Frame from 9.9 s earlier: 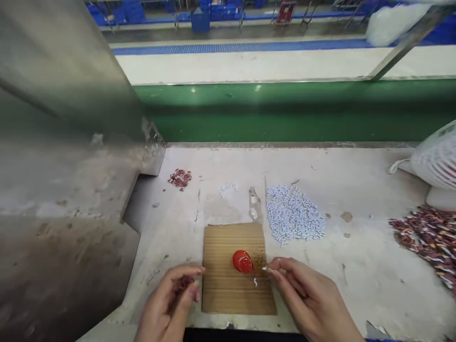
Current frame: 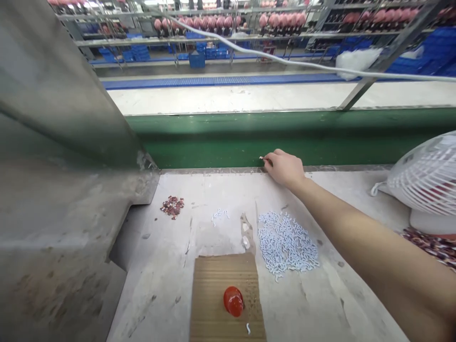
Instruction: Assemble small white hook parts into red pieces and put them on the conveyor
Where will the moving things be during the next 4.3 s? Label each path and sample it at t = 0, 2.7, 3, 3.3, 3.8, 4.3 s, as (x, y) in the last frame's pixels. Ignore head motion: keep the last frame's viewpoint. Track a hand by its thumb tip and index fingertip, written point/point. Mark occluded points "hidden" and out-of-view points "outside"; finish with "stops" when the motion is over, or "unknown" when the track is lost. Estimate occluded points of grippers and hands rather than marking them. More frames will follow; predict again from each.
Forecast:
dark red plastic piece: (266, 160) (308, 181) stops
dark red plastic piece: hidden hidden outside (179, 337) (189, 334) (187, 336)

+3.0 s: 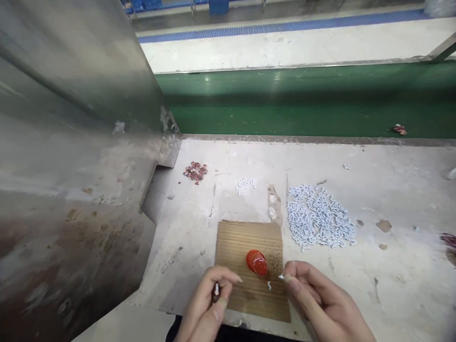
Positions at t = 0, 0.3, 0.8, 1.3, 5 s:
dark red plastic piece: (216, 292) (199, 278) (204, 277) (203, 278) outside
left hand: (224, 304)/(237, 286) (211, 278)/(214, 272) (212, 280)/(214, 270) (210, 281)/(210, 280) unknown

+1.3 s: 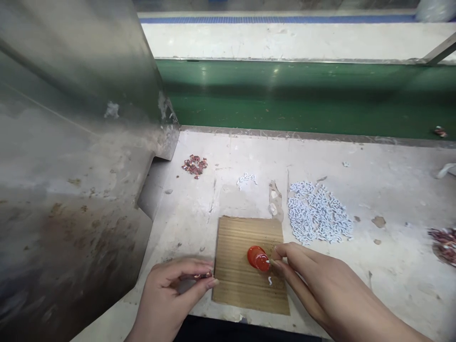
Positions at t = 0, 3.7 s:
dark red plastic piece: (204, 276) outside
right hand: (277, 261)/(281, 277) (367, 244)/(354, 247)

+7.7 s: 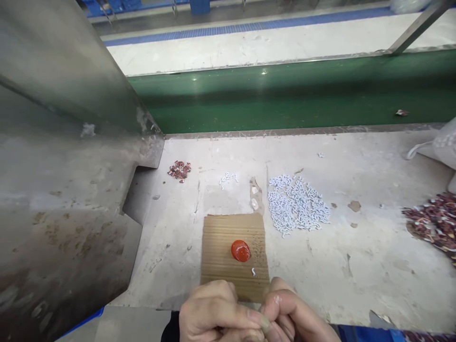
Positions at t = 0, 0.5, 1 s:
dark red plastic piece: hidden (190, 284) (187, 262)
small white hook: hidden (259, 253) (249, 253)
left hand: outside/(263, 330) (204, 278)/(215, 273) (187, 265)/(196, 260)

